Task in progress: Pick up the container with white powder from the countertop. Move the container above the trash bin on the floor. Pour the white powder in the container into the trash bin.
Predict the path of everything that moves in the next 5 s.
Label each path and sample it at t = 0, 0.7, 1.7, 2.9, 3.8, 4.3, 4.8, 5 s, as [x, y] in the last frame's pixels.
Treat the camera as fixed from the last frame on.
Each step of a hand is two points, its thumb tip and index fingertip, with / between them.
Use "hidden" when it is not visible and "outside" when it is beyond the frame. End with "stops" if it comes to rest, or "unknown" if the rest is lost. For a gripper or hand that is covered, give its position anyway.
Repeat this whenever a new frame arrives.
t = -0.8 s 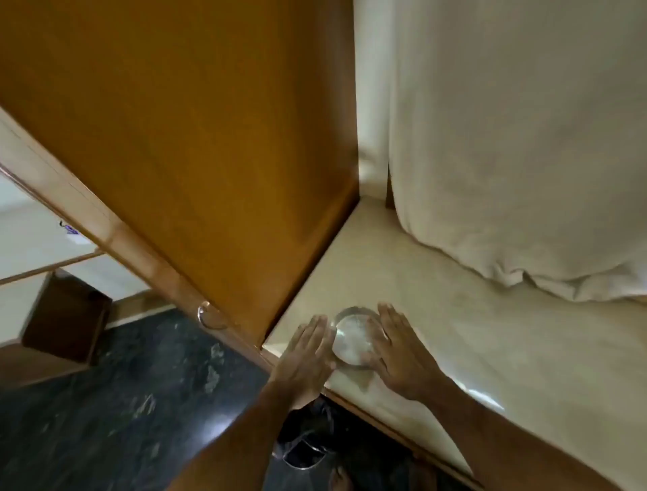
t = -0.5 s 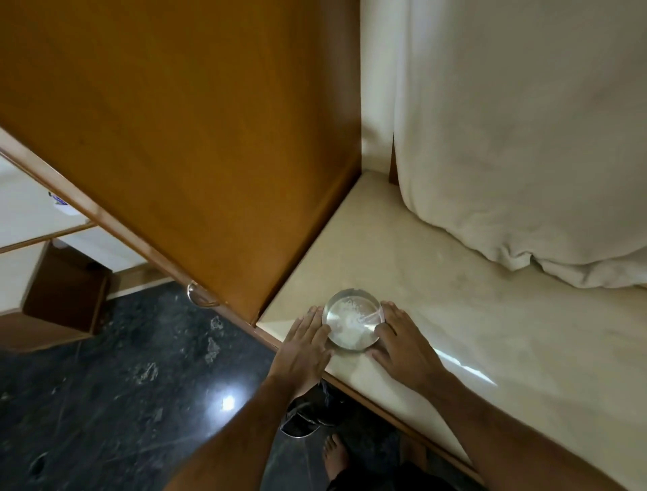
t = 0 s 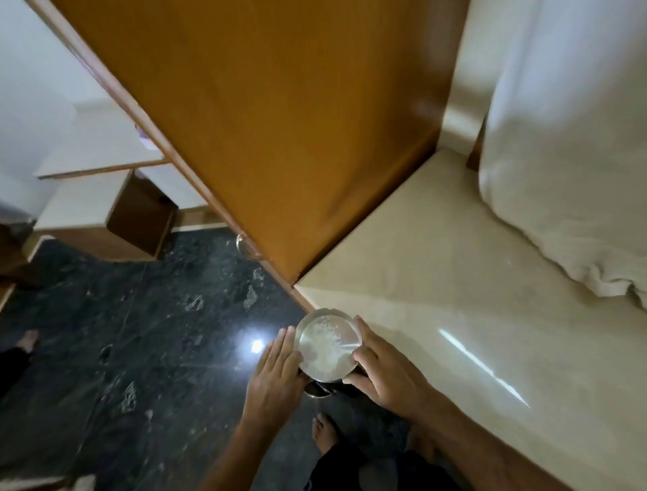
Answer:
round steel container: [328, 345] [306, 379] [324, 359] [321, 358] [325, 358] [328, 364] [324, 360] [326, 358]
left hand: [312, 370]/[299, 358] [294, 402]/[291, 368] [312, 351]/[317, 363] [307, 363]/[318, 364] stops
right hand: [347, 380]/[362, 368] [316, 409]/[326, 393] [329, 361]/[336, 341] [301, 384]/[314, 355] [304, 389]/[314, 358] [302, 370]/[316, 345] [310, 368]/[326, 346] [305, 369]/[316, 345]

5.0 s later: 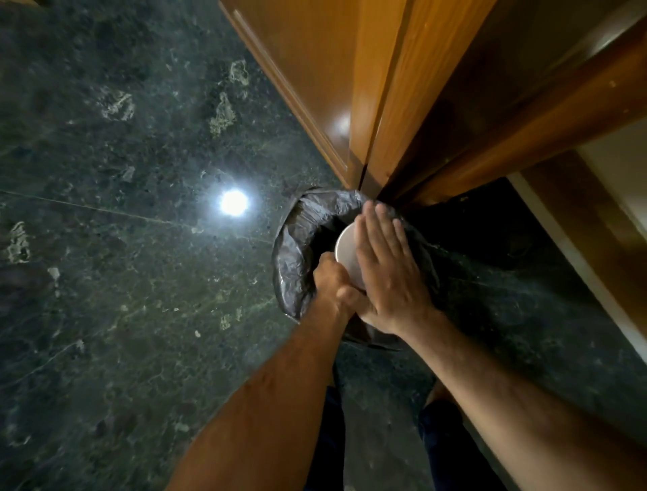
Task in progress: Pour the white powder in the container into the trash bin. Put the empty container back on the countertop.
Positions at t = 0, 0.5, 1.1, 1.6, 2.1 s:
round steel container: [370, 254] [371, 256] [431, 251] hidden hidden
left hand: [336, 255]/[354, 260] [332, 250]/[350, 254] [209, 162]/[292, 116] unknown
right hand: [336, 278]/[360, 227] [394, 252]/[416, 233] [531, 272]/[600, 89] unknown

